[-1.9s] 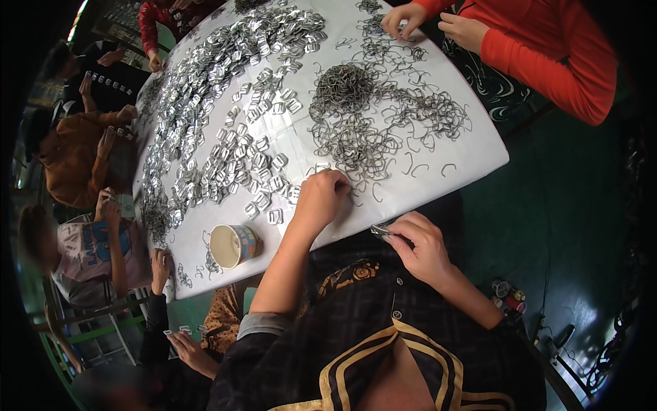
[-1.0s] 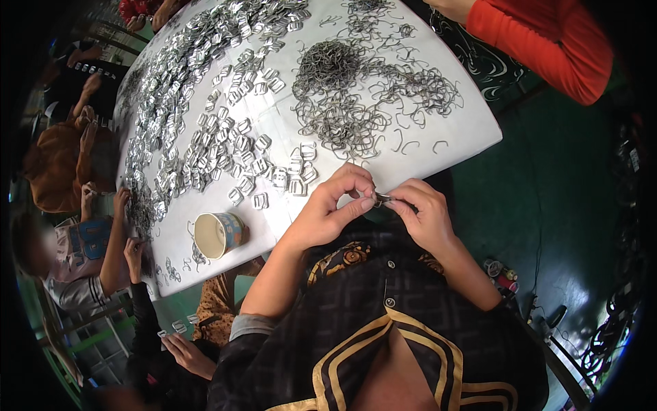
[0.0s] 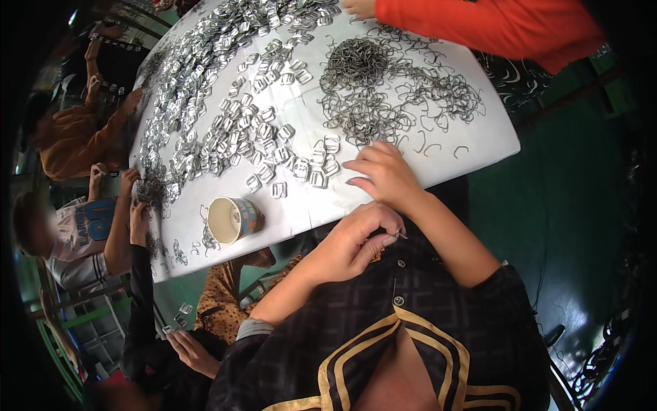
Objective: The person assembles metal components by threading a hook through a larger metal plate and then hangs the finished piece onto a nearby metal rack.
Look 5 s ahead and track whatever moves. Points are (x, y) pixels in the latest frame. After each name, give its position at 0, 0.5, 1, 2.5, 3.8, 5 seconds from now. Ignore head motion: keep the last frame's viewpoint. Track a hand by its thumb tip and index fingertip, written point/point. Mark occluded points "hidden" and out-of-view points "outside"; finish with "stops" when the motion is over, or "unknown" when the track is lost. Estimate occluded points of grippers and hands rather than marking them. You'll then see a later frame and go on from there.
chain of metal plates and hooks: (398, 235) (388, 226) (392, 211) (395, 212) (393, 212) (415, 205)
slotted silver metal plate: (331, 166) (349, 161) (393, 202) (401, 210) (398, 209) (421, 206)
curved wire hook: (400, 234) (389, 224) hidden hidden hidden hidden
left hand: (390, 238)/(391, 233) (381, 227)/(380, 222) (390, 220)/(386, 212) (363, 144)/(360, 141) (355, 117)/(358, 115) (404, 206)/(402, 199)
right hand: (353, 183)/(349, 168) (362, 164)/(362, 159) (405, 214)/(407, 206) (411, 220)/(413, 215) (406, 222)/(409, 217) (425, 214)/(427, 210)

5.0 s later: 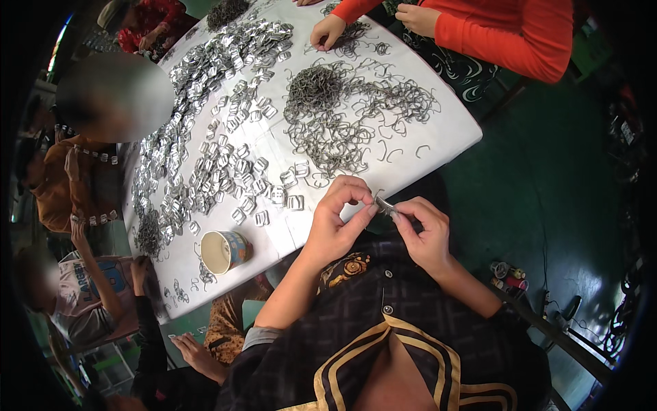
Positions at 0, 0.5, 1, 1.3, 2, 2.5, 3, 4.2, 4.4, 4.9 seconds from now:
chain of metal plates and hooks: (383, 208) (399, 195) (409, 167) (491, 134) (593, 276) (554, 391) hidden outside outside hidden
slotted silver metal plate: (385, 206) (407, 208) (507, 163) (617, 179) hidden hidden hidden hidden hidden hidden
curved wire hook: (377, 194) (404, 198) (523, 153) (632, 185) hidden hidden hidden hidden hidden hidden
left hand: (373, 210)/(370, 204) (395, 210)/(394, 204) (387, 171)/(386, 160) (382, 172)/(381, 162) (376, 164)/(377, 156) (376, 161)/(377, 156) (387, 172)/(380, 161) (373, 158)/(371, 153) (371, 156)/(368, 150) (374, 162)/(373, 154)
right hand: (395, 214)/(396, 210) (399, 213)/(404, 205) (508, 171)/(516, 172) (616, 185)/(616, 190) unknown

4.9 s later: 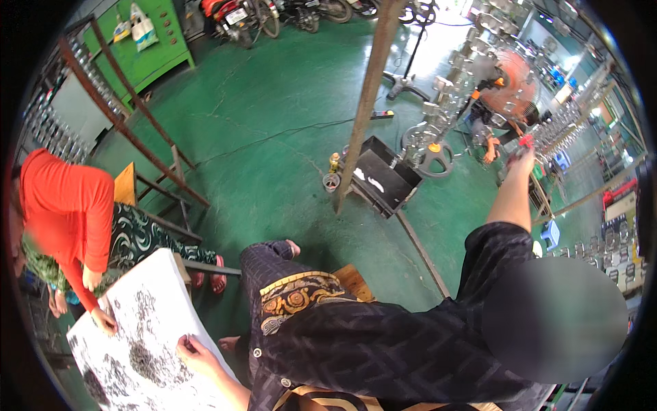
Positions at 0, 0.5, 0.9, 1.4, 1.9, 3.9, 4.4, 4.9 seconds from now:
left hand: (192, 331)/(188, 330) (180, 374)/(178, 373) (210, 383)/(207, 385) (208, 360)/(205, 363) (209, 363)/(207, 364) (153, 299)/(146, 285) (154, 290)/(153, 288) (159, 286)/(157, 285)
right hand: (542, 147)/(535, 146) (339, 234)/(341, 235) (227, 262)/(223, 258) (216, 332)/(204, 330) (198, 299)/(188, 295) (168, 272)/(158, 270) (168, 271)/(156, 265) (169, 273)/(152, 260)

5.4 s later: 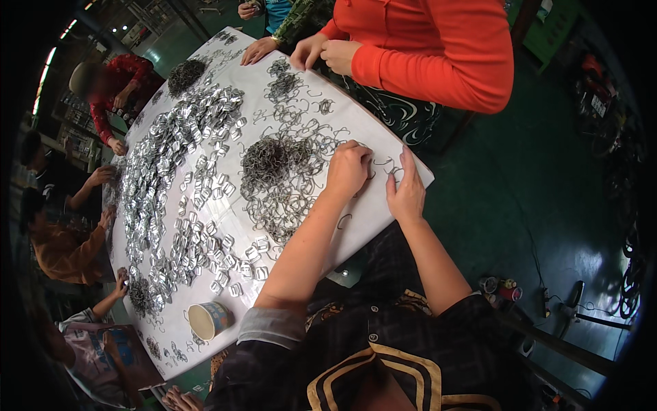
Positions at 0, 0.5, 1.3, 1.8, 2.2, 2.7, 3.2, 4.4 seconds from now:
curved wire hook: hidden hidden hidden hidden hidden (341, 214) (338, 238) (266, 246)
left hand: (366, 158)/(371, 153) (351, 154)/(356, 147) (388, 170)/(386, 162) (384, 169)/(384, 167) (382, 165)/(382, 163) (343, 206)/(342, 205) (337, 248)/(334, 243) (263, 253)/(259, 253)
right hand: (390, 176)/(406, 146) (390, 176)/(410, 149) (392, 179)/(418, 152) (391, 179)/(407, 154) (387, 180)/(402, 157) (386, 182)/(414, 156) (336, 236)/(340, 237) (270, 245)/(273, 243)

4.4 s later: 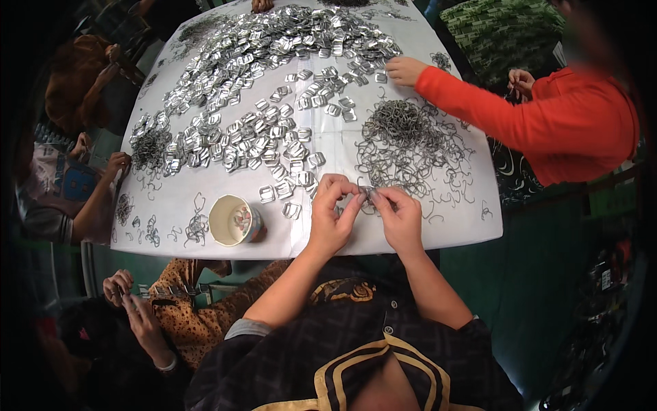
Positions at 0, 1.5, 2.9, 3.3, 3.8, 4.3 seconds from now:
slotted silver metal plate: hidden (383, 186) (471, 261) (466, 262) (456, 266) (444, 264)
left hand: (359, 196)/(355, 194) (363, 210)/(365, 204) (462, 216)/(458, 214) (437, 185)/(437, 184) (457, 200)/(471, 189) (444, 173)/(453, 164)
right hand: (372, 194)/(371, 194) (381, 195)/(380, 183) (474, 268)/(478, 252) (467, 269)/(472, 254) (456, 271)/(460, 258) (445, 271)/(449, 258)

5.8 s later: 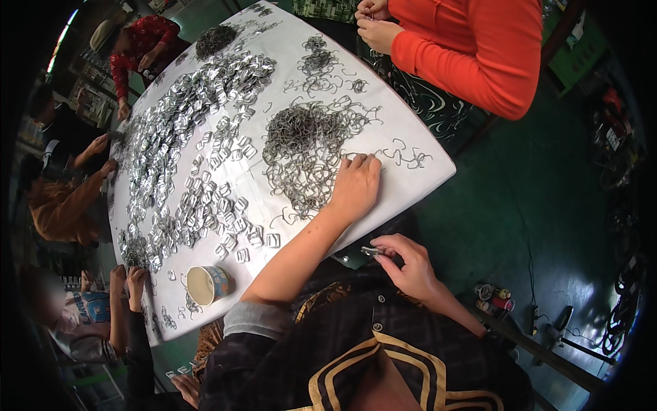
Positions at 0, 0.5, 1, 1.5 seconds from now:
left hand: (373, 174)/(372, 166) (350, 197)/(348, 184) (350, 243)/(348, 239) (354, 253)/(352, 248)

